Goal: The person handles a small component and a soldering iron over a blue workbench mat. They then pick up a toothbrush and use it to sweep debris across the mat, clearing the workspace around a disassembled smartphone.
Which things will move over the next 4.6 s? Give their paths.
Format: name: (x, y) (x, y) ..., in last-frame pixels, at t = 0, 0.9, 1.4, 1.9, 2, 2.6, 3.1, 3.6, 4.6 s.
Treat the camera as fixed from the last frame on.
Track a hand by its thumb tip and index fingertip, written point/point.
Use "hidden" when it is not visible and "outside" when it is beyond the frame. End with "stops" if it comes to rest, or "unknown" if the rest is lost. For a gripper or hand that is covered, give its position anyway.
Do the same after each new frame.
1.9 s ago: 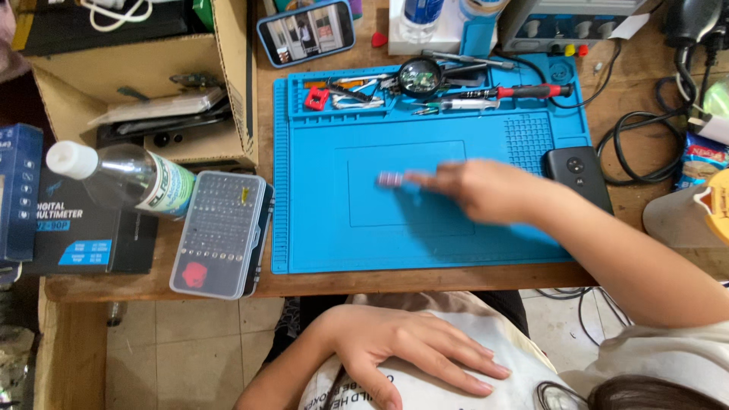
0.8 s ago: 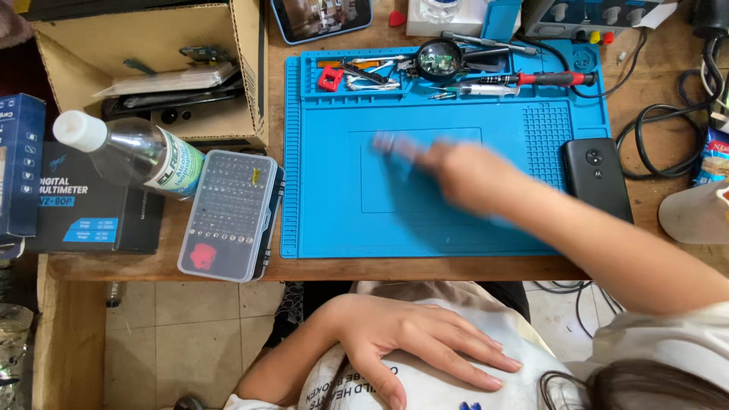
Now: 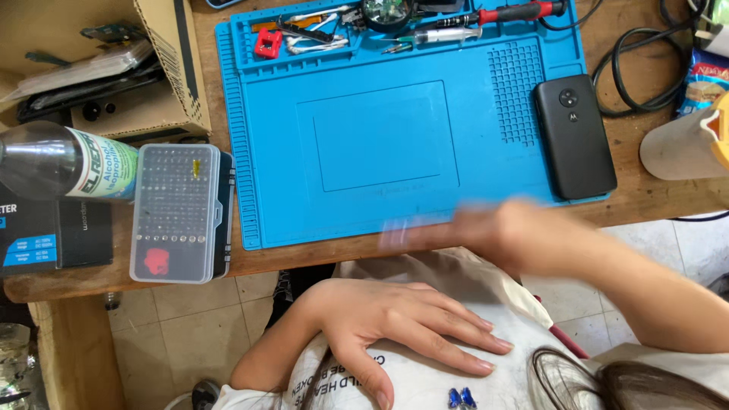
pink and white toothbrush: (419, 235) (467, 164) (494, 127) (486, 121) (481, 159) (508, 113) (506, 145) (518, 178) (514, 73)
left hand: (388, 405)/(481, 370) (391, 392)/(487, 366) (396, 384)/(490, 365) (397, 345)/(489, 341) (397, 332)/(490, 331) (391, 290)/(484, 320) (385, 293)/(481, 319) (383, 297)/(481, 317) (398, 324)/(491, 342)
right hand: (487, 236)/(426, 219) (521, 189)/(454, 186) (542, 150)/(491, 138) (546, 155)/(487, 136) (554, 177)/(481, 166) (560, 156)/(511, 127) (591, 180)/(538, 164) (571, 192)/(513, 182) (568, 112)/(516, 69)

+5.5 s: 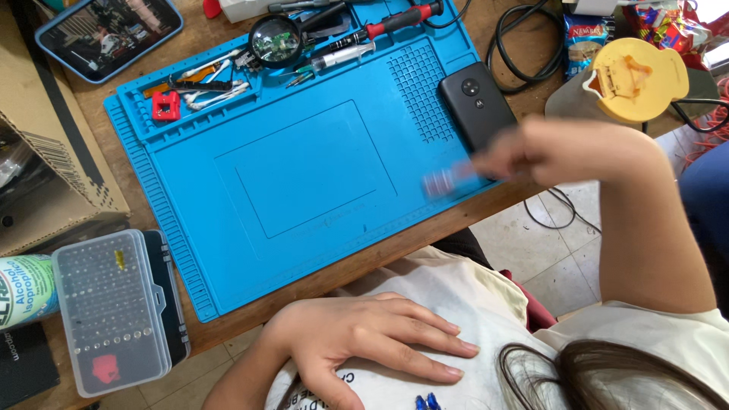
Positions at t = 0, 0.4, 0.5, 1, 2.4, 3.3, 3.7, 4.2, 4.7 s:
pink and white toothbrush: (458, 175) (475, 217) (460, 146) (450, 225) (420, 71) (469, 51) (459, 60) (481, 42) (489, 42)
left hand: (353, 406)/(450, 379) (356, 403)/(451, 374) (357, 402)/(451, 373) (361, 406)/(455, 370) outside/(439, 375) outside/(429, 378) outside/(440, 375) (335, 405)/(437, 372) (333, 406)/(435, 373)
right hand: (506, 177)/(474, 185) (519, 197)/(534, 204) (533, 172)/(478, 168) (512, 206)/(491, 223) (451, 123)/(422, 61) (480, 100)/(456, 42) (489, 94)/(467, 51) (494, 80)/(466, 33) (500, 85)/(473, 46)

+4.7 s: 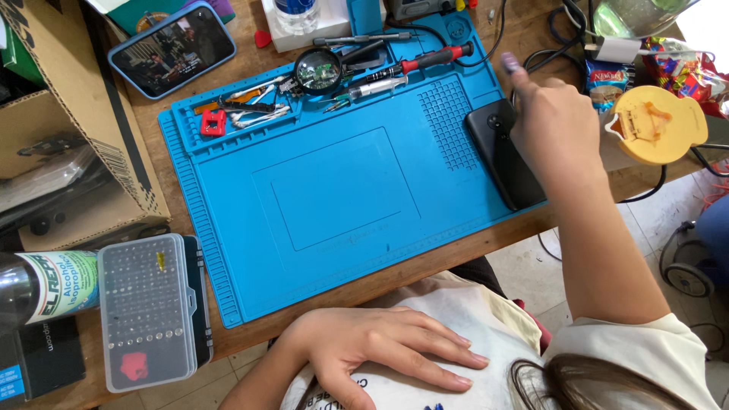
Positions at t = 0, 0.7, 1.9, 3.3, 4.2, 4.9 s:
pink and white toothbrush: (517, 75) (523, 54) (512, 81) (403, 137) (542, 131) (537, 135)
black Motorola smartphone: (505, 157) (505, 157) (505, 157) (356, 195) (366, 177) (364, 179)
left hand: (366, 408)/(462, 385) outside/(454, 390) outside/(458, 386) (415, 307)/(423, 262) (422, 263)/(426, 224) (424, 262)/(429, 224)
right hand: (526, 115)/(501, 78) (528, 94)/(518, 74) (509, 120)/(512, 76) (427, 180)/(407, 145) (549, 176)/(540, 148) (558, 185)/(544, 150)

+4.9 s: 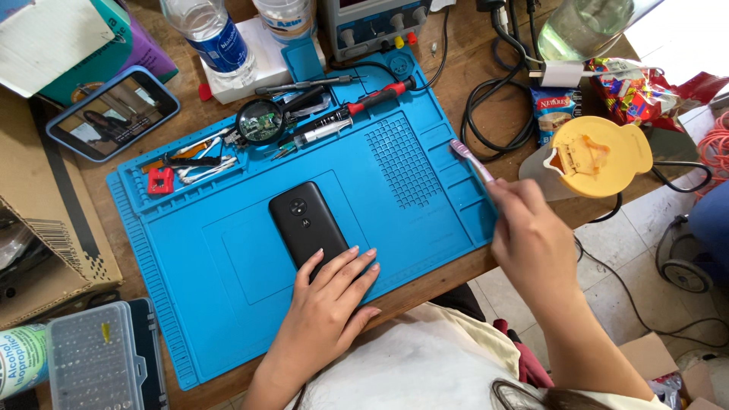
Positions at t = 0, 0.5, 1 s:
pink and white toothbrush: (481, 171) (402, 180) (323, 212)
left hand: (377, 307)/(380, 268) (368, 296)/(360, 254) (335, 324)/(294, 277)
right hand: (506, 219)/(489, 186) (434, 240)/(408, 211) (341, 284)/(323, 237)

